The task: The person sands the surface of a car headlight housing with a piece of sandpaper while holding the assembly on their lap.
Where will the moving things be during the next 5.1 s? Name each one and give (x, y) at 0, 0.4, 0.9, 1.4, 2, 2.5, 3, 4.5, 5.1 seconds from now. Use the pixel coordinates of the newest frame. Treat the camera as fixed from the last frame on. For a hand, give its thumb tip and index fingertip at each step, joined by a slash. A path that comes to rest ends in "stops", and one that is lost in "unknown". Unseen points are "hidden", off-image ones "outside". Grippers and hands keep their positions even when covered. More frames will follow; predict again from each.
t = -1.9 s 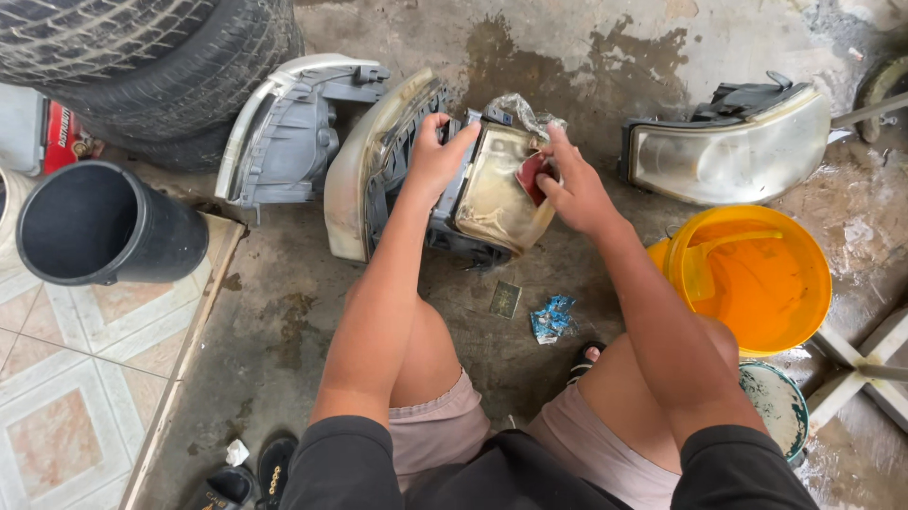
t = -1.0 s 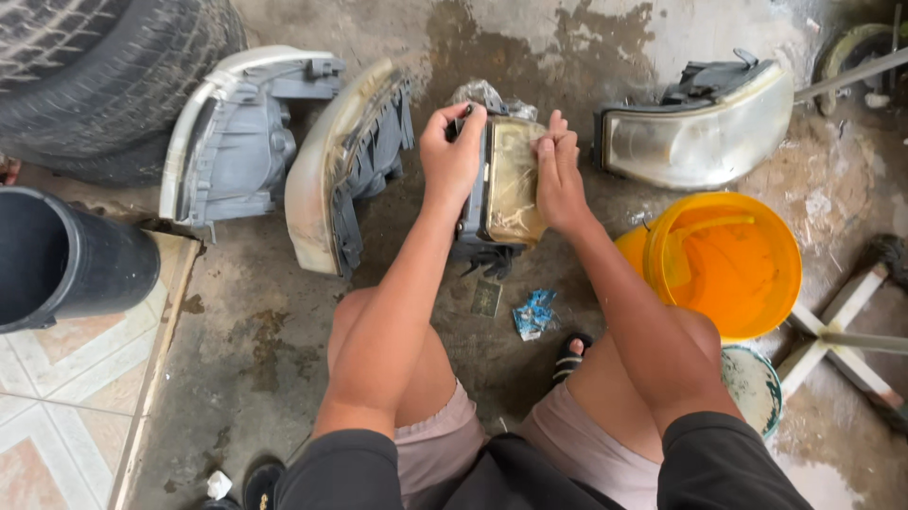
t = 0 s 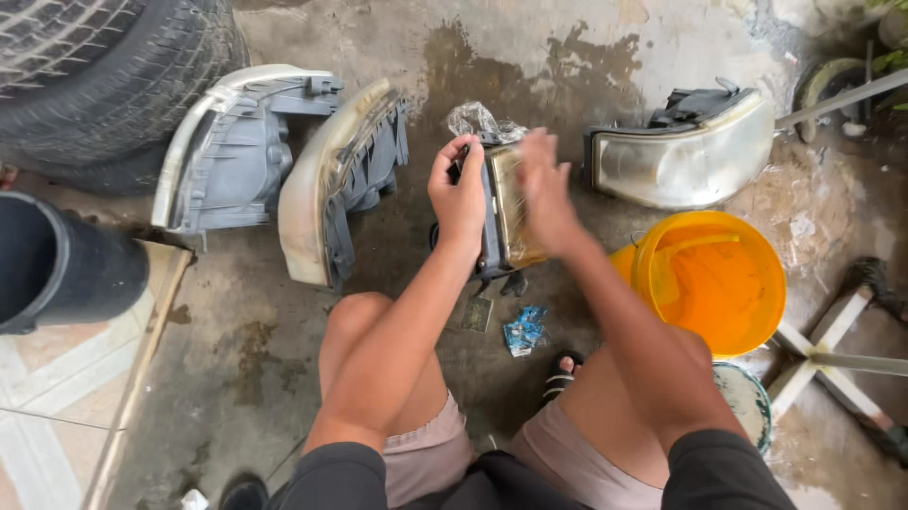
yellowed headlight with black housing: (504, 207) (493, 195) (489, 199) (499, 201) (485, 198) (493, 187) (491, 201) (481, 190) (483, 175)
left hand: (481, 143)/(473, 133) (468, 139)/(458, 129) (452, 132)/(450, 125) (470, 139)/(474, 130) (453, 127)/(453, 120) (450, 123)/(450, 115) (458, 127)/(458, 119) (456, 119)/(454, 114) (468, 130)/(462, 126)
right hand: (534, 179)/(526, 135) (516, 204)/(497, 141) (503, 180)/(499, 120) (518, 170)/(518, 126) (499, 186)/(491, 126) (520, 164)/(514, 125) (498, 168)/(508, 115) (491, 195)/(479, 134) (499, 188)/(485, 136)

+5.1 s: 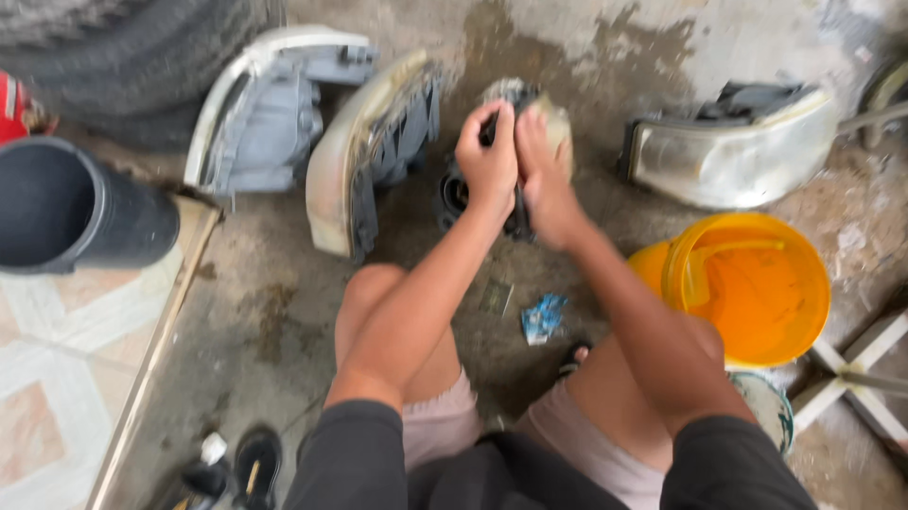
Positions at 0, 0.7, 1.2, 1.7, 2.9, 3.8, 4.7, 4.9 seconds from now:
yellowed headlight with black housing: (518, 163) (477, 193) (425, 194) (421, 224) (439, 236) (456, 212) (534, 183) (515, 181)
red sandpaper piece: hidden hidden hidden (439, 257) (421, 283) (461, 225) (513, 199) (515, 203)
left hand: (506, 114)/(500, 110) (421, 140)/(421, 138) (338, 130)/(348, 137) (405, 163)/(378, 163) (424, 168)/(415, 193) (443, 149)/(401, 134) (510, 160)/(500, 152) (470, 178)/(463, 172)
right hand: (534, 177)/(524, 122) (500, 159)/(487, 119) (402, 272)/(390, 183) (446, 322)/(411, 245) (454, 302)/(420, 240) (454, 303)/(454, 196) (516, 225)/(511, 182) (511, 229)/(510, 187)

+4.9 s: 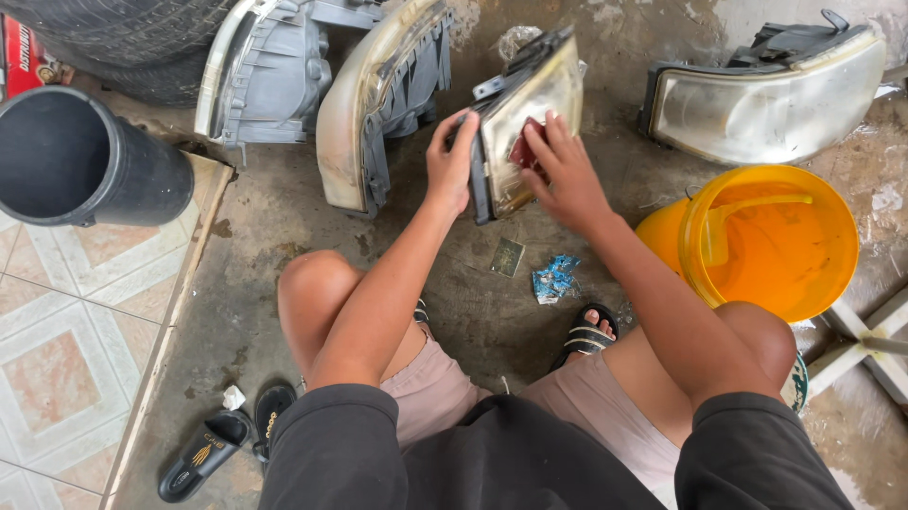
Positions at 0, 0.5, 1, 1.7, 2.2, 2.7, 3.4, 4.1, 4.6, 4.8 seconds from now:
yellowed headlight with black housing: (528, 122) (506, 145) (517, 125) (512, 133) (514, 132) (526, 118) (524, 128) (532, 111) (537, 111) (528, 114)
red sandpaper piece: (526, 146) (483, 182) (500, 163) (527, 135) (515, 155) (518, 145) (539, 105) (523, 118) (521, 136) (537, 112)
left hand: (480, 117)/(473, 112) (468, 156)/(450, 173) (497, 126)/(493, 133) (501, 136)/(492, 146) (472, 117)/(492, 148) (524, 114)/(499, 145) (502, 93)/(502, 149) (513, 96)/(501, 129) (520, 107)/(507, 135) (517, 107)/(503, 131)
right hand: (522, 173)/(522, 128) (480, 195)/(483, 145) (506, 183)/(527, 119) (510, 190)/(528, 127) (500, 210)/(519, 144) (484, 207)/(524, 135) (505, 149)/(541, 101) (499, 153)/(537, 111) (492, 157)/(527, 119) (518, 143)/(539, 107)

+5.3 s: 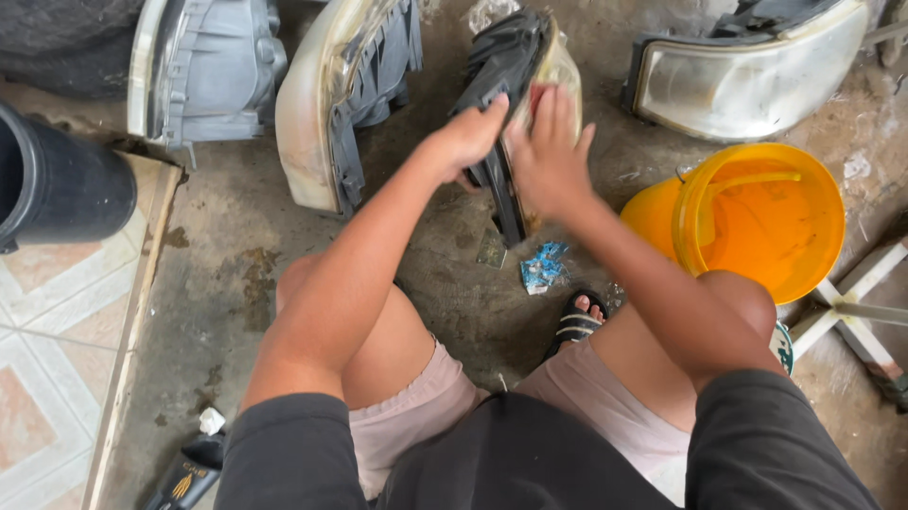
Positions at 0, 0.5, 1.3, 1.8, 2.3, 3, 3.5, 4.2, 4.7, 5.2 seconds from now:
yellowed headlight with black housing: (516, 111) (515, 117) (517, 120) (520, 113) (530, 107) (531, 94) (524, 106) (526, 115) (530, 110) (529, 100)
red sandpaper piece: (539, 98) (553, 103) (546, 102) (547, 100) (545, 116) (536, 145) (554, 117) (551, 108) (543, 125) (529, 135)
left hand: (506, 96)/(488, 126) (498, 90)/(483, 117) (497, 75)/(486, 110) (510, 71)/(493, 112) (519, 100)/(496, 83) (511, 98)/(492, 85) (509, 98)/(489, 86) (510, 99)/(491, 87) (511, 103)/(491, 91) (510, 93)/(491, 80)
right hand: (502, 145)/(539, 100) (513, 140)/(545, 96) (509, 129)/(548, 92) (508, 140)/(545, 94) (511, 144)/(553, 114) (501, 161)/(549, 127) (505, 150)/(561, 109) (510, 142)/(549, 107) (507, 161)/(548, 122) (503, 158)/(546, 118)

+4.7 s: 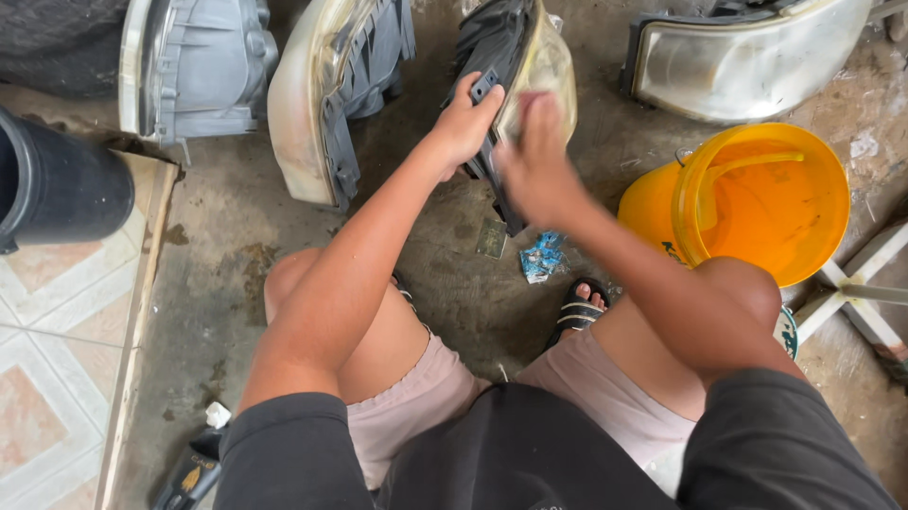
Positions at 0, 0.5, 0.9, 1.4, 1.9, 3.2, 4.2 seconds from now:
red sandpaper piece: (532, 108) (519, 119) (549, 81) (546, 99) (548, 131) (531, 151) (544, 137)
right hand: (496, 146)/(539, 105) (492, 144)/(536, 101) (510, 113)/(553, 85) (498, 142)/(545, 101) (501, 156)/(551, 127) (504, 165)/(543, 142) (507, 150)/(551, 129)

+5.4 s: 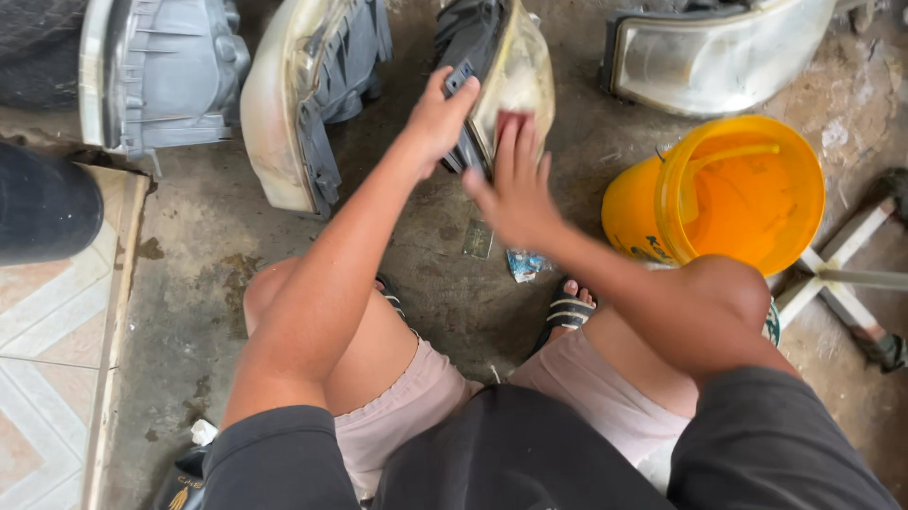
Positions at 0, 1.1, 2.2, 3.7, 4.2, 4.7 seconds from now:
red sandpaper piece: (512, 125) (504, 114) (482, 177) (501, 131) hidden hidden
right hand: (472, 172)/(519, 125) (460, 165)/(504, 113) (494, 224)/(487, 184) (492, 92)/(509, 133) (502, 83)/(520, 116) (510, 74)/(530, 115)

